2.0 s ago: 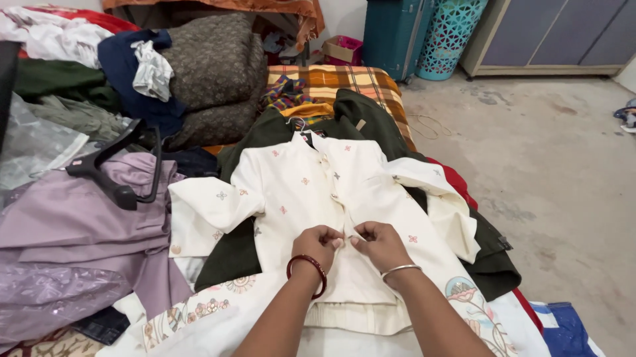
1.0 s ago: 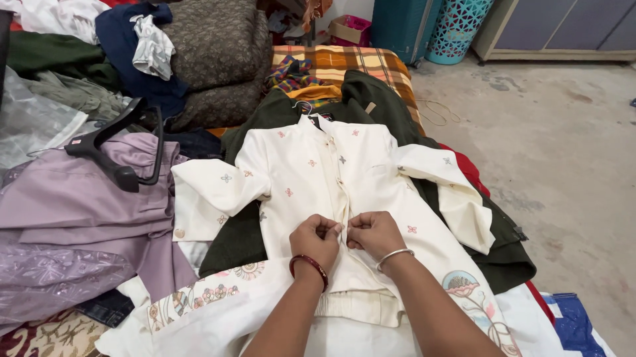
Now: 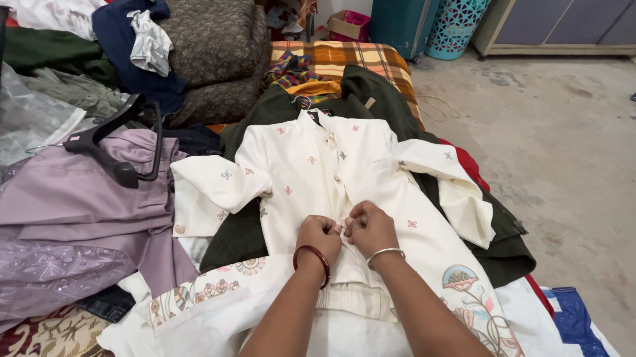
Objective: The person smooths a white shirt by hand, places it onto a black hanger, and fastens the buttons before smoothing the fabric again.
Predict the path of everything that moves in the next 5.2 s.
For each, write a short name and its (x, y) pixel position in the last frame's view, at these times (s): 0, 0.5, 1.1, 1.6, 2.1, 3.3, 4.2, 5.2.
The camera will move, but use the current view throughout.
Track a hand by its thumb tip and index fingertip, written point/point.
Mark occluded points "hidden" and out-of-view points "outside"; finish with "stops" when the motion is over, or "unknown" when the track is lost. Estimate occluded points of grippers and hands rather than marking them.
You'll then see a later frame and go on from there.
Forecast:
white embroidered shirt: (340, 202) (343, 209) (346, 214) (347, 215) (347, 217) (343, 229) stops
left hand: (338, 226)/(336, 232) (324, 275)/(320, 253) (319, 225)/(322, 231) (320, 215)/(324, 220) (326, 232)/(318, 237) (369, 267)/(356, 257) (365, 261)/(358, 255) (356, 249)/(346, 244)
right hand: (349, 220)/(350, 220) (360, 253)/(364, 243) (357, 239)/(353, 227) (323, 256)/(317, 240) (348, 229)/(335, 224) (375, 252)/(381, 242) (377, 256)/(371, 256) (364, 255)/(369, 254)

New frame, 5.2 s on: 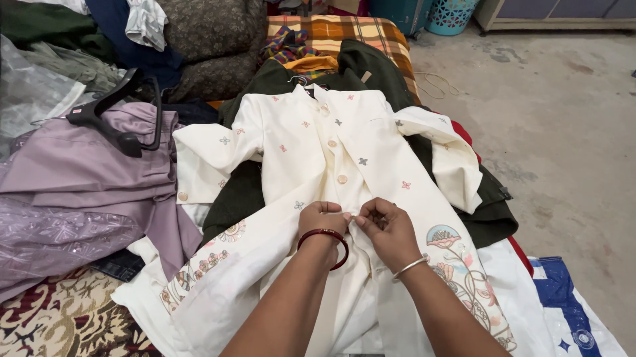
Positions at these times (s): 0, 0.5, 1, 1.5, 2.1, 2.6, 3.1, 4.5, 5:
left hand: (349, 216)/(339, 212) (348, 219)/(332, 212) (355, 225)/(339, 216) (360, 246)/(355, 242) (366, 268)/(361, 264) (371, 263)/(371, 254) (387, 277)/(377, 270) (377, 251)/(365, 253) (365, 249)/(360, 244)
right hand: (356, 221)/(361, 220) (357, 223)/(360, 220) (359, 213)/(363, 213) (365, 248)/(364, 221) (382, 257)/(392, 237) (382, 250)/(390, 246) (385, 252)/(381, 242) (375, 246)/(376, 239) (380, 246)/(376, 239)

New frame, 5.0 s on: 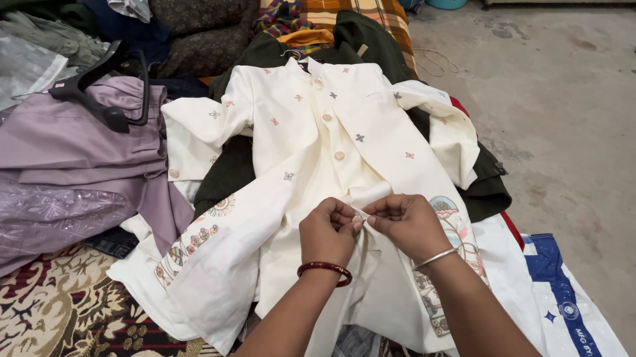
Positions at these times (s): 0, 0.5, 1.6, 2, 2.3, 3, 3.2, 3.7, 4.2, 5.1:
left hand: (356, 224)/(351, 220) (355, 219)/(350, 223) (349, 212)/(344, 222) (351, 213)/(346, 219) (352, 217)/(347, 220) (361, 222)/(341, 204) (356, 222)/(346, 204) (363, 223)/(355, 194) (318, 199)/(293, 161) (353, 209)/(341, 182)
right hand: (370, 221)/(367, 215) (366, 223)/(368, 212) (360, 222)/(358, 206) (359, 225)/(360, 217) (365, 225)/(364, 221) (363, 208)/(364, 210) (365, 210)/(364, 209) (398, 204)/(400, 178) (382, 211)/(373, 196) (375, 207)/(371, 194)

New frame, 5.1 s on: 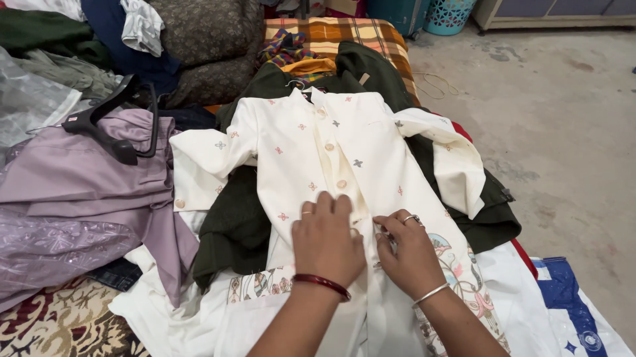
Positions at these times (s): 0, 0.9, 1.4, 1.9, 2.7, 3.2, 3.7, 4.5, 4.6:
white embroidered shirt: (341, 203) (339, 201) (338, 199) (331, 192) (323, 177) (326, 177) (335, 181) stops
left hand: (358, 241)/(346, 213) (342, 232)/(331, 212) (280, 196)/(254, 191) (257, 130)/(243, 127) (264, 121)/(250, 109) (336, 226)/(335, 210) (343, 217)/(337, 214) stops
right hand: (380, 237)/(375, 224) (366, 236)/(363, 210) (407, 178)/(421, 180) (409, 135)/(420, 136) (379, 137)/(399, 129) (340, 219)/(341, 188) (367, 208)/(368, 203) (388, 204)/(368, 174) (368, 215)/(350, 192)

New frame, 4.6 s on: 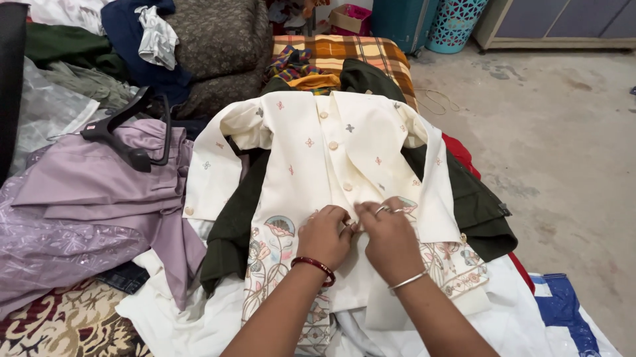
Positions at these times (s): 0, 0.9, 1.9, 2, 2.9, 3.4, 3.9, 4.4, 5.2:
left hand: (351, 227)/(346, 224) (366, 229)/(367, 215) (365, 224)/(368, 212) (365, 226)/(369, 201) (338, 227)/(342, 222) (362, 234)/(355, 229) (351, 228)/(347, 225) (342, 219)/(338, 218) (368, 234)/(363, 230)
right hand: (373, 228)/(356, 205) (385, 230)/(390, 203) (368, 251)/(363, 242) (375, 244)/(370, 236) (369, 234)/(365, 227) (375, 233)/(371, 225) (368, 255)/(361, 239) (367, 265)/(365, 260) (376, 229)/(374, 222)

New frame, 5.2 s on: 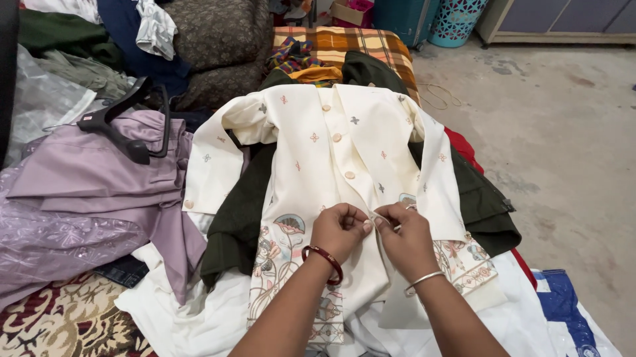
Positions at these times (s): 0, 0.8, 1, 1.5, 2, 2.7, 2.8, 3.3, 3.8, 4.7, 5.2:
left hand: (370, 226)/(365, 222) (363, 229)/(355, 228) (360, 230)/(356, 230) (365, 223)/(356, 230) (354, 228)/(350, 227) (361, 236)/(341, 225) (365, 238)/(341, 225) (365, 240)/(349, 233) (356, 303)/(359, 271) (373, 299)/(382, 262) (299, 238)/(290, 206)
right hand: (379, 220)/(377, 214) (371, 231)/(372, 230) (370, 235)/(374, 230) (366, 229)/(369, 233) (363, 241)/(366, 238) (368, 235)/(371, 233) (368, 235)/(371, 233) (371, 228)/(372, 226) (368, 271)/(365, 219) (400, 253)/(388, 247) (371, 244)/(371, 215)

